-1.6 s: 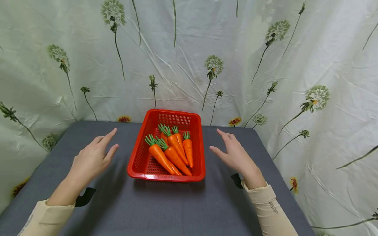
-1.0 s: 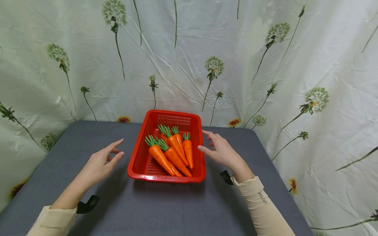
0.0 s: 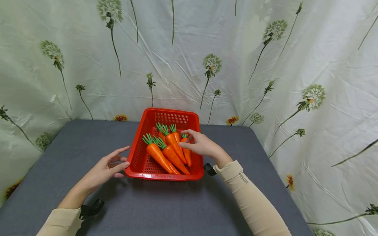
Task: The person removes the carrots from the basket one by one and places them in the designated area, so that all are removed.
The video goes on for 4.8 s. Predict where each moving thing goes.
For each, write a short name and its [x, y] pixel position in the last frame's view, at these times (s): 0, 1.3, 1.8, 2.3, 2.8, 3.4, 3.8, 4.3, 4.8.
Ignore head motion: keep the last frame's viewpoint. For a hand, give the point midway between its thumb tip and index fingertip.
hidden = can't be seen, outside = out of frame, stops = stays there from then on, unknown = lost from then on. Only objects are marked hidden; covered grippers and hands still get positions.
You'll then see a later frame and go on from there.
orange carrot with green top: [158, 155] [158, 155] [158, 155] [157, 156] [156, 156] [157, 155] [159, 148] [165, 143] [179, 136]
right hand: [178, 140] [159, 149] [154, 152] [154, 156] [154, 155] [155, 155] [157, 149] [163, 143] [178, 137]

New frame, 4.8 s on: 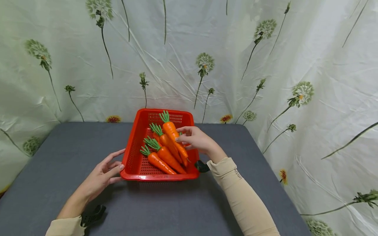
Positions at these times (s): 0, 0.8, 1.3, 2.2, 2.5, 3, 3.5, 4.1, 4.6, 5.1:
orange carrot with green top: [174, 136] [195, 131] [208, 134] [208, 144] [207, 144] stops
right hand: [173, 136] [195, 131] [209, 133] [207, 143] [206, 144] stops

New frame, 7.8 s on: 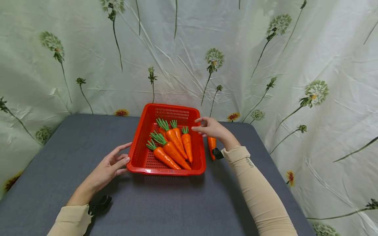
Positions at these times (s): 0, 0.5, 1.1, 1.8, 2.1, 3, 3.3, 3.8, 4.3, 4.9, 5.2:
orange carrot with green top: [175, 154] [175, 154] [175, 154] [175, 154] [175, 154] [174, 155] [174, 155] [174, 155] [174, 155] [175, 149] [176, 145]
right hand: [191, 127] [180, 132] [171, 139] [166, 145] [166, 147] [167, 148] [167, 149] [166, 150] [166, 149] [167, 143] [168, 139]

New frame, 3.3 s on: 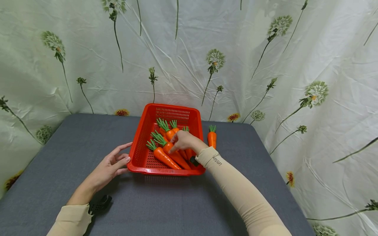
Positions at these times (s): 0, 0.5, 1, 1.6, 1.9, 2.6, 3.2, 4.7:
orange carrot with green top: [175, 155] [175, 155] [175, 155] [176, 149] [176, 145] [185, 139] [193, 134] [216, 135]
right hand: [167, 149] [167, 150] [167, 149] [167, 143] [169, 139] [179, 130] [190, 124] [215, 125]

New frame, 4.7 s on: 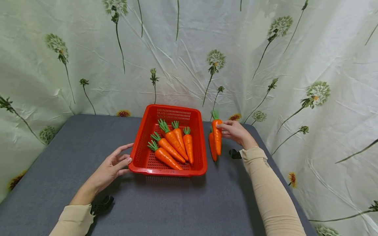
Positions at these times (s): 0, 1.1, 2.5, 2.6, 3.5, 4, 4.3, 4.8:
orange carrot with green top: [217, 135] [224, 144] [221, 148] stops
right hand: [216, 125] [223, 137] [220, 141] [220, 141] [222, 141] [225, 139] [226, 133] [216, 120]

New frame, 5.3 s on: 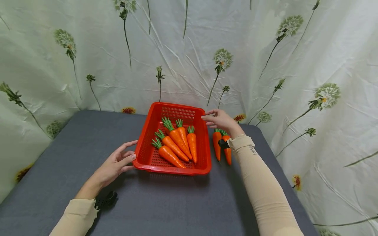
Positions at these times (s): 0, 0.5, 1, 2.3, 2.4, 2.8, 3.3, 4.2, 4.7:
orange carrot with green top: [179, 141] [179, 141] [179, 141] [179, 141] [179, 141] [179, 142] [179, 142] [182, 138] [187, 132]
right hand: [203, 116] [188, 120] [181, 125] [173, 134] [173, 134] [172, 135] [172, 135] [175, 129] [180, 125]

